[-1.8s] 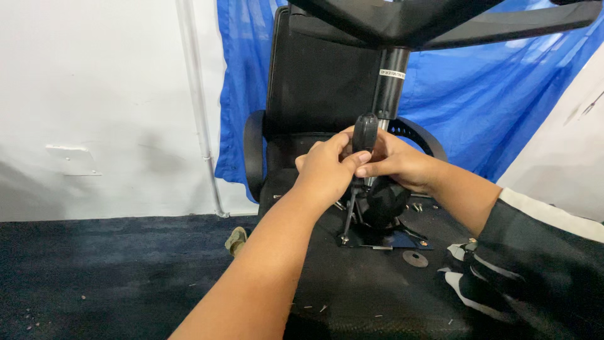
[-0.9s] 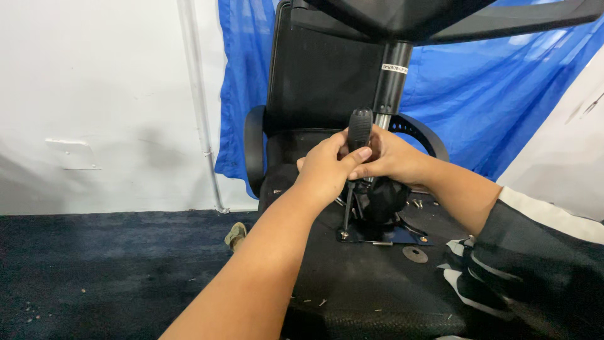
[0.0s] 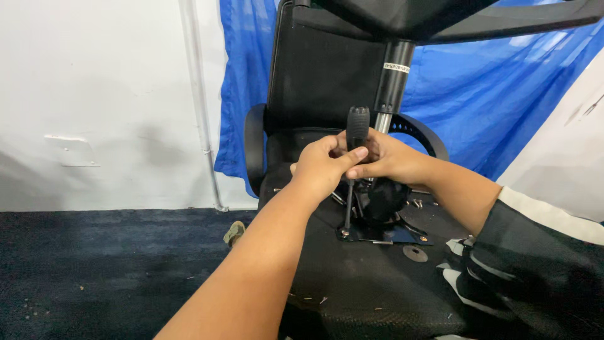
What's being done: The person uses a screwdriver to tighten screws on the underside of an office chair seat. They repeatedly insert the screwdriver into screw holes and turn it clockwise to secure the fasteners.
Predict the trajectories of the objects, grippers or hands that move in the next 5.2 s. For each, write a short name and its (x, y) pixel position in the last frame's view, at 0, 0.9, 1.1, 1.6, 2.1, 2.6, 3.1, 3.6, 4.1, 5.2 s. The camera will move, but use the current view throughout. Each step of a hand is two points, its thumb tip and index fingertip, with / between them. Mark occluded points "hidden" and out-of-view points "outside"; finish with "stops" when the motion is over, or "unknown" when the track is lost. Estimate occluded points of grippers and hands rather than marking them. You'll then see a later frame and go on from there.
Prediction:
black-handled screwdriver: (356, 144) (356, 146) (353, 145) (353, 148) (367, 132) (363, 141) (364, 143) (367, 149) (369, 152) (359, 152)
left hand: (366, 152)/(350, 157) (371, 156)/(364, 167) (365, 151)/(355, 159) (364, 155)/(357, 152) (352, 242)/(349, 226) (346, 233)/(341, 228) (344, 235)/(341, 230) (351, 237)/(342, 225) (348, 236)/(341, 225) (354, 225)/(337, 210)
right hand: (350, 175)/(338, 141) (351, 175)/(338, 149) (350, 181)/(334, 148) (351, 183)/(338, 158) (364, 137)/(353, 122) (357, 151)/(353, 137) (358, 155)/(353, 140) (363, 162)/(351, 145) (366, 169)/(359, 155) (347, 171)/(354, 159)

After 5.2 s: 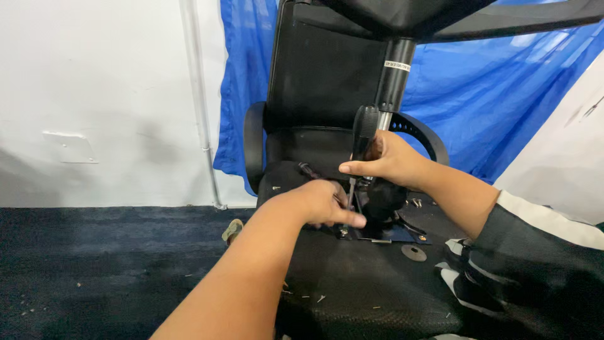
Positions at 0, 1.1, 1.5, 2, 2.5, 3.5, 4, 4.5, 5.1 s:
left hand: (355, 224)/(338, 209) (360, 151)/(355, 139) (364, 167)/(349, 162) (370, 178)/(359, 176) (347, 241)/(338, 229) (344, 232)/(344, 228) (349, 232)/(341, 229) (349, 238)/(343, 227) (348, 235)/(338, 225)
right hand: (348, 170)/(355, 159) (361, 141)/(341, 141) (359, 145)/(344, 144) (364, 138)/(354, 136) (364, 139)/(358, 135) (370, 134)/(363, 133) (368, 134)/(362, 131) (370, 131)/(355, 129) (361, 148)/(348, 127)

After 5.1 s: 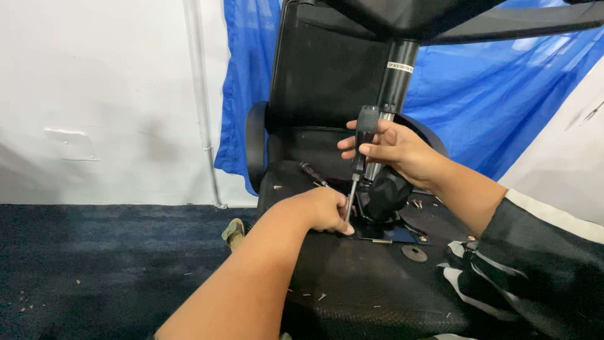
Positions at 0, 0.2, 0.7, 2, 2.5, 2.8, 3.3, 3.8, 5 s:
left hand: (348, 235)/(338, 225) (347, 233)/(338, 223) (348, 235)/(340, 222) (363, 183)/(348, 180) (366, 184)/(350, 179) (375, 164)/(350, 160) (362, 159)/(358, 165) (359, 154)/(373, 159) (359, 160)/(368, 166)
right hand: (362, 148)/(349, 127) (356, 159)/(341, 137) (355, 162)/(350, 141) (348, 163)/(345, 135) (366, 131)/(356, 102) (365, 129)/(354, 103) (369, 126)/(357, 112) (368, 130)/(362, 125) (369, 128)/(359, 134)

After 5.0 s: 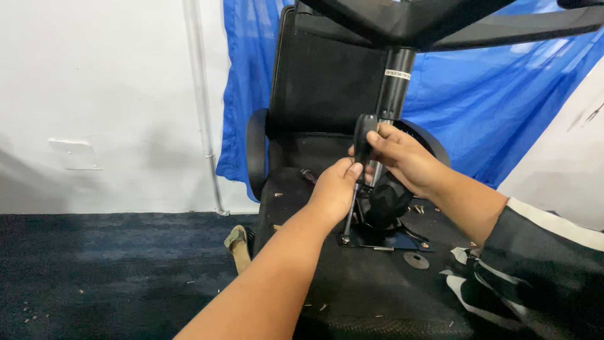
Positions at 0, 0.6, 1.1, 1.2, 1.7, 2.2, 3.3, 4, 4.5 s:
left hand: (360, 165)/(369, 171) (367, 171)/(355, 172) (357, 163)/(372, 172) (354, 161)/(370, 171) (352, 239)/(342, 229) (347, 245)/(345, 237) (348, 236)/(349, 232) (350, 239)/(344, 229) (349, 234)/(341, 230)

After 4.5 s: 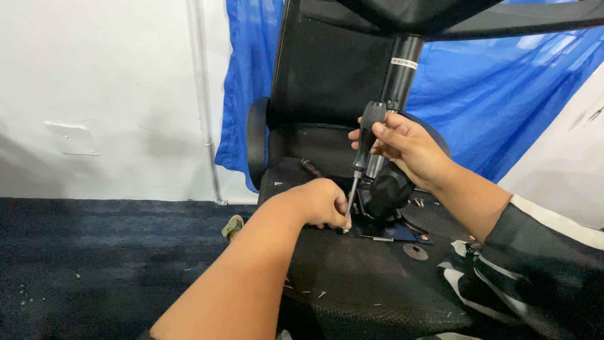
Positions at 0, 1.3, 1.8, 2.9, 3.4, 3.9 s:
right hand: (375, 125)/(360, 122) (349, 165)/(344, 134) (354, 168)/(345, 154) (351, 172)/(347, 142) (358, 163)/(344, 152) (348, 172)/(345, 155)

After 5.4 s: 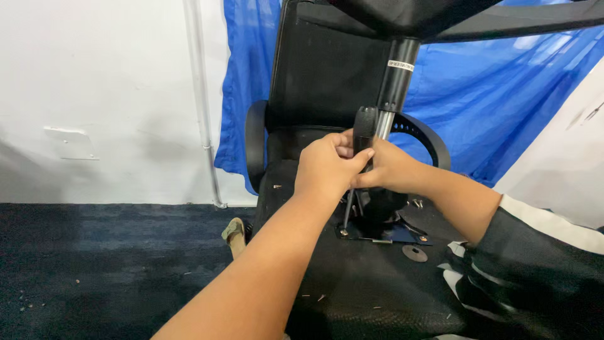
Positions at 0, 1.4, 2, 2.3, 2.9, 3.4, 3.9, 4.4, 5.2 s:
left hand: (371, 153)/(353, 147) (378, 167)/(354, 143) (370, 160)/(350, 143) (365, 158)/(350, 141) (367, 163)/(358, 158) (373, 166)/(352, 162) (359, 164)/(353, 156) (350, 238)/(342, 220) (343, 236)/(343, 224)
right hand: (348, 185)/(336, 146) (356, 149)/(349, 135) (362, 144)/(354, 136) (363, 143)/(347, 130) (364, 139)/(347, 130) (359, 145)/(346, 139) (362, 139)/(352, 139) (367, 138)/(361, 136) (370, 136)/(360, 134)

